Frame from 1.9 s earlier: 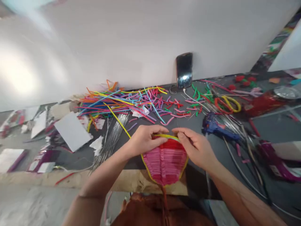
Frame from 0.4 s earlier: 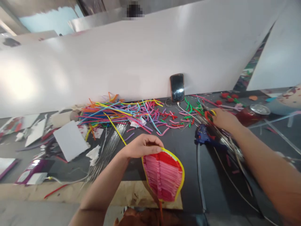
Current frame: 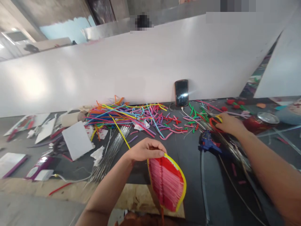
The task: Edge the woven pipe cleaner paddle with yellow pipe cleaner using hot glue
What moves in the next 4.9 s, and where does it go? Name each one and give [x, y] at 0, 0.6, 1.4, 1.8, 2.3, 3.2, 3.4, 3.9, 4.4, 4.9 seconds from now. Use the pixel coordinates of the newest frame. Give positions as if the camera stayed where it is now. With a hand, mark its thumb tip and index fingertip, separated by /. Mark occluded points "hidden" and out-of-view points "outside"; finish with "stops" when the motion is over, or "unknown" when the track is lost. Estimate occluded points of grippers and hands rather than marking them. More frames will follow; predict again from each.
pink woven pipe cleaner paddle: [166, 182] [166, 187] [176, 195] [176, 196] [175, 193] [174, 193] [174, 194] [173, 194] [165, 184] [158, 178]
red and yellow handled scissors: [214, 120] [238, 127] [214, 168] [213, 166] [209, 166] [203, 168] [203, 168] [200, 170] [188, 148] [190, 135]
left hand: [165, 155]/[165, 156] [165, 162]/[165, 160] [178, 170]/[177, 165] [179, 171]/[177, 167] [176, 168]/[175, 164] [173, 167]/[173, 165] [174, 167]/[173, 165] [172, 168]/[171, 166] [167, 161]/[170, 156] [161, 151]/[162, 153]
right hand: [215, 121]/[218, 120] [221, 130]/[223, 122] [212, 174]/[200, 159] [208, 169]/[198, 157] [207, 169]/[197, 156] [202, 173]/[193, 157] [202, 172]/[193, 158] [201, 169]/[191, 159] [190, 147]/[184, 134] [192, 136]/[190, 127]

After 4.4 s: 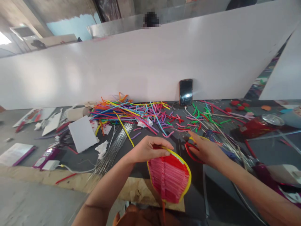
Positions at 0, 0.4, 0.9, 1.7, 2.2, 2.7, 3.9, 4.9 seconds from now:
pink woven pipe cleaner paddle: [168, 176] [161, 171] [160, 167] [168, 169] stops
red and yellow handled scissors: [190, 145] [193, 133] [215, 120] [222, 124] stops
left hand: [171, 155]/[173, 151] [165, 146]/[165, 149] [162, 145]/[165, 144] [178, 148]/[175, 143] [173, 148]/[171, 147] [168, 154]/[171, 145] [169, 151]/[168, 148] [172, 146]/[170, 149]
right hand: [192, 144]/[187, 132] [194, 134]/[192, 125] [214, 116]/[216, 117] [175, 143]/[179, 150] [176, 147]/[175, 151] [177, 147]/[175, 151] [172, 149]/[170, 150] [174, 152]/[174, 156]

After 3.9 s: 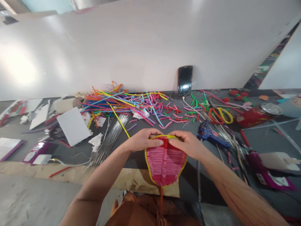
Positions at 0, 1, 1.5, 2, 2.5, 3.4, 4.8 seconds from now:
pink woven pipe cleaner paddle: [165, 161] [165, 161] [160, 160] [159, 160] [159, 161] [159, 161] [155, 164]
left hand: [165, 143]/[164, 140] [168, 138]/[166, 141] [161, 137]/[157, 140] [160, 136]/[158, 138] [161, 140]/[161, 136] [165, 136]/[161, 140] [160, 142]/[158, 142]
right hand: [168, 140]/[166, 142] [170, 144]/[170, 147] [197, 149]/[200, 151] [177, 145]/[173, 146] [175, 146]/[173, 150] [174, 147]/[172, 151] [205, 134]/[201, 145]

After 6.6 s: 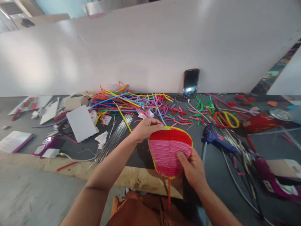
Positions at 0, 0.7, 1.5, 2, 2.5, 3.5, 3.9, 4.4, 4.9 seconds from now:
pink woven pipe cleaner paddle: [170, 151] [169, 153] [170, 155] [173, 158] [172, 158] [173, 157] [168, 158] [163, 159] [173, 154]
left hand: [165, 126]/[164, 129] [163, 129]/[161, 133] [167, 136]/[164, 138] [173, 138]/[168, 140] [171, 136]/[168, 140] [173, 136]/[168, 139] [167, 137]/[162, 139] [166, 138]/[160, 139] [165, 136]/[161, 126]
right hand: [178, 151]/[178, 146] [186, 138]/[181, 143] [190, 135]/[180, 136] [177, 135]/[174, 138] [176, 135]/[173, 138] [195, 140]/[177, 146] [185, 156]/[178, 157] [178, 152]/[179, 152] [188, 142]/[188, 147]

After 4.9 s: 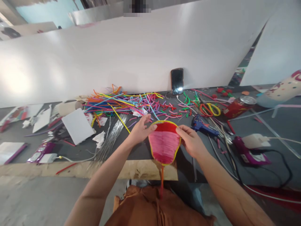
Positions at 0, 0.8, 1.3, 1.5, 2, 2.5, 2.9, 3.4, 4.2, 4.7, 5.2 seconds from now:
pink woven pipe cleaner paddle: [165, 142] [172, 149] [166, 153] [165, 152] [163, 149] [163, 151] [160, 144] [159, 146] [162, 142] stops
left hand: [157, 126]/[154, 119] [159, 148]/[160, 138] [162, 138]/[163, 140] [161, 137]/[161, 139] [163, 129]/[161, 133] [166, 126]/[162, 131] [160, 120]/[155, 127] [162, 123]/[159, 127] [142, 142]/[141, 137] [141, 175]/[140, 176] [142, 175]/[144, 177]
right hand: [175, 128]/[177, 133] [174, 126]/[169, 125] [166, 133]/[164, 137] [166, 131]/[163, 134] [169, 130]/[163, 131] [167, 127]/[163, 130] [172, 131]/[171, 136] [169, 128]/[165, 132] [181, 118]/[177, 120] [187, 169]/[188, 162] [210, 171]/[206, 166]

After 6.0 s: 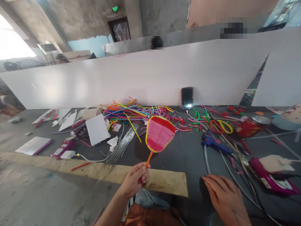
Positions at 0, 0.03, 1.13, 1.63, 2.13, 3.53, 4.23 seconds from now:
pink woven pipe cleaner paddle: [159, 133] [159, 133] [110, 132] [166, 143] [170, 154] stops
yellow pipe cleaner: [134, 128] [134, 128] [138, 130] [219, 136] [172, 150] [168, 136] [192, 128]
left hand: [146, 165]/[149, 168] [146, 165]/[149, 168] [105, 164]/[111, 164] [144, 175]/[147, 179] [151, 166]/[153, 159] [158, 137]/[158, 139] [162, 138]/[162, 139]
right hand: [205, 184]/[202, 177] [206, 184]/[203, 178] [135, 132]/[136, 129] [216, 149]/[218, 149] [197, 151]/[192, 150] [180, 140]/[178, 141] [195, 137]/[196, 138]

